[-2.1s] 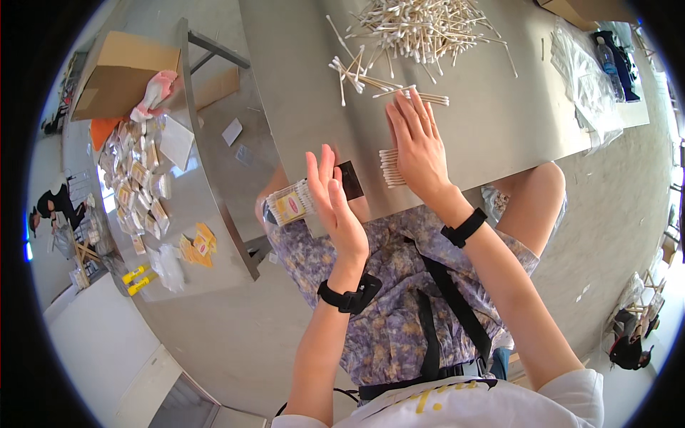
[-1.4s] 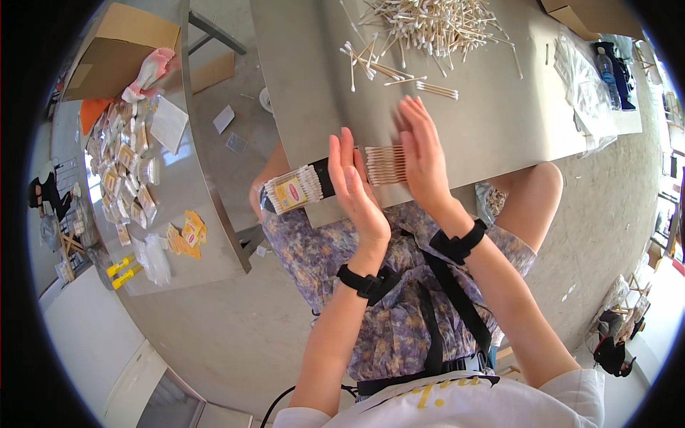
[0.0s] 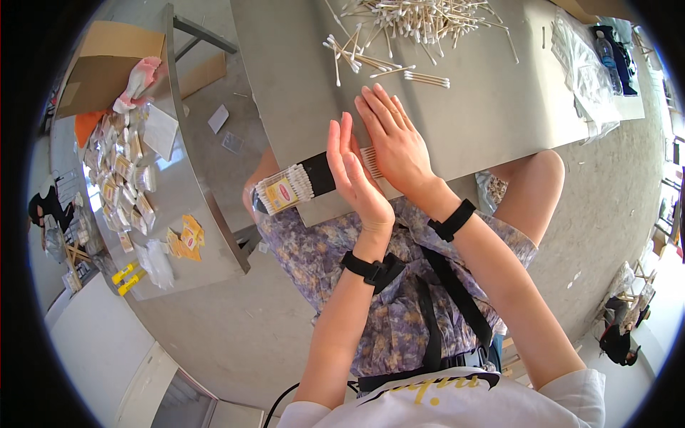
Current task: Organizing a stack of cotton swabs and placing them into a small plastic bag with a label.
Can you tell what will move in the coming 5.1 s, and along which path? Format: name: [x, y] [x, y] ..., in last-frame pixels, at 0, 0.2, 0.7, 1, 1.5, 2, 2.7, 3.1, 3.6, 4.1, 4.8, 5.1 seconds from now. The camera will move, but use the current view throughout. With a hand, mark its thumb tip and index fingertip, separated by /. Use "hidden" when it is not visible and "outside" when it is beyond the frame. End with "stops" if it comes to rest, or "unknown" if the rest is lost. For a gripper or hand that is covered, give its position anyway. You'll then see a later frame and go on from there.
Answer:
row of cotton swabs: [374, 162] [371, 164] [327, 173] hidden hidden hidden hidden hidden hidden hidden hidden hidden
cotton swab bag with yellow label: [283, 189] [283, 189] [296, 186] [296, 187] [289, 190] [290, 188] [278, 189] [291, 208] [376, 175] [389, 178] stops
left hand: [339, 155]/[333, 121] [313, 153]/[303, 127] [262, 157]/[276, 176] [266, 158]/[277, 177] [290, 206]/[273, 164] [298, 202]/[293, 170] [291, 169]/[282, 164] [287, 180]/[283, 168] [371, 163]/[369, 154] [393, 164]/[394, 162] [385, 168]/[392, 157] [388, 175]/[394, 163]
right hand: [370, 134]/[360, 99] [374, 134]/[363, 99] [326, 142]/[313, 108] [305, 153]/[292, 119] [336, 141]/[327, 113] [298, 183]/[302, 131] [520, 279]/[476, 202] [467, 242]/[440, 189] [389, 159]/[373, 146] [399, 158]/[387, 147] [407, 156]/[392, 150] [413, 152]/[389, 150]

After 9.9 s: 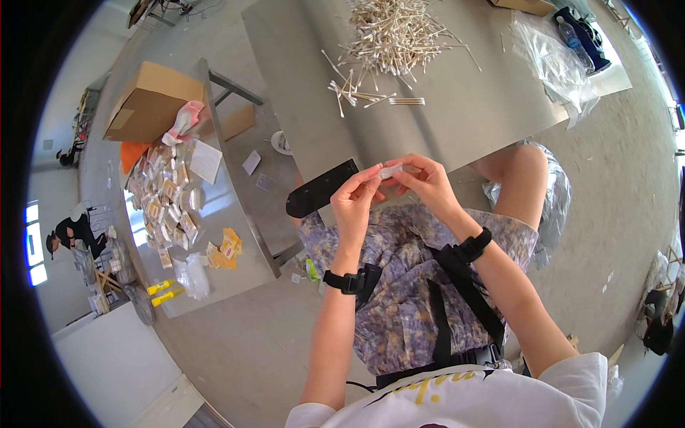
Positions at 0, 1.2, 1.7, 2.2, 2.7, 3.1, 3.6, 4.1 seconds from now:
cotton swab bag with yellow label: [390, 174] [385, 189] [382, 188] [393, 186] [397, 188] [402, 242] [423, 247] [419, 265]
left hand: [377, 176]/[378, 166] [380, 186]/[379, 185] [376, 184]/[379, 182] [380, 185]/[383, 176] [383, 186]/[377, 173] [406, 261]/[398, 237] [432, 307]/[403, 222] [428, 287]/[412, 249]
right hand: [395, 172]/[389, 166] [397, 182]/[400, 180] [393, 182]/[398, 180] [401, 179]/[398, 175] [410, 177]/[411, 178] [426, 221]/[427, 219] [433, 202]/[426, 213] [403, 228]/[396, 242]

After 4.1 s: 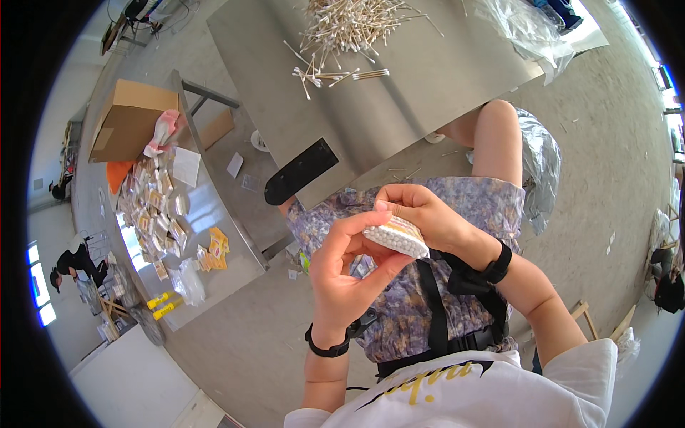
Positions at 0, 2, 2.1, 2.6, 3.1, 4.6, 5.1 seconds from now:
cotton swab bag with yellow label: [397, 235] [385, 273] [376, 265] [362, 254] [391, 235] [370, 222] [366, 218]
left hand: [408, 256]/[382, 215] [415, 301]/[402, 278] [410, 293]/[401, 269] [384, 254]/[366, 226] [378, 234]/[372, 228] [362, 227]/[358, 223] [358, 231]/[352, 217]
right hand: [376, 199]/[372, 216] [400, 284]/[383, 264] [398, 282]/[383, 256] [391, 246]/[385, 238] [395, 229]/[391, 224] [369, 217]/[371, 214] [367, 215]/[368, 212]

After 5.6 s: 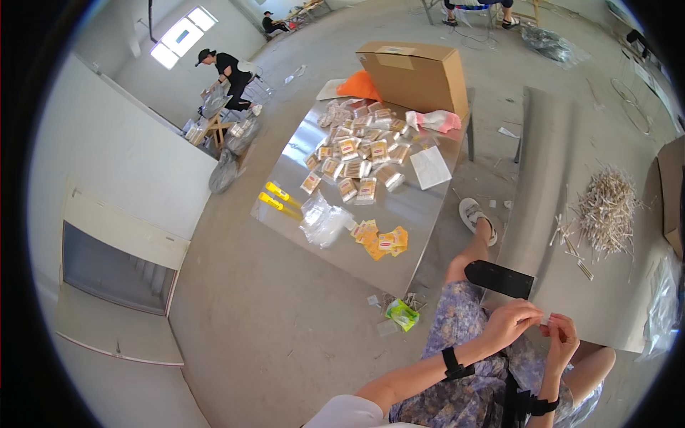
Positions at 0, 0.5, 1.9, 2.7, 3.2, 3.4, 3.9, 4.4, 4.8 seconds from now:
empty clear zip bag: hidden hidden [310, 213] [311, 210] [307, 207] [310, 205] [309, 206] [466, 302] [509, 375]
left hand: [535, 319]/[539, 311] [536, 319]/[538, 312] [316, 241]/[308, 231] [306, 226]/[299, 220] [306, 226]/[300, 220] [308, 224]/[303, 217] [309, 223]/[307, 221] [446, 320]/[445, 313] [493, 372]/[497, 363]
right hand: [553, 322]/[550, 321] [547, 326]/[546, 325] [531, 342]/[528, 339] [530, 345]/[528, 342] [530, 344]/[528, 340] [528, 347]/[526, 344] [521, 345]/[520, 342] [494, 341]/[497, 327] [513, 371]/[516, 364]

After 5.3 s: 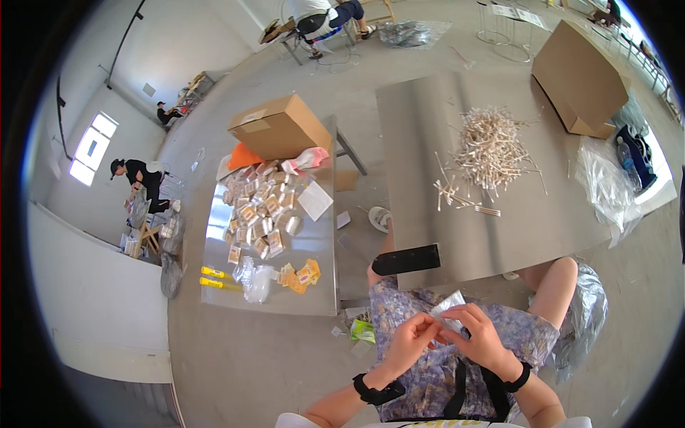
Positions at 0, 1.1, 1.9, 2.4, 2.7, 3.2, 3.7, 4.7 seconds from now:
empty clear zip bag: [448, 311] [421, 331] [382, 264] [388, 262] [395, 261] [391, 261] [391, 261] hidden
left hand: [436, 323]/[439, 326] [434, 344]/[429, 310] [387, 275]/[380, 250] [388, 275]/[390, 241] [396, 278]/[400, 240] [394, 284]/[381, 289] [365, 253]/[356, 269] [448, 206]/[446, 203]
right hand: [450, 330]/[449, 316] [429, 335]/[438, 321] [452, 320]/[457, 306] [468, 306]/[473, 290] [470, 303]/[475, 286] [473, 299]/[476, 282] [494, 245]/[492, 235] [487, 238]/[487, 233]

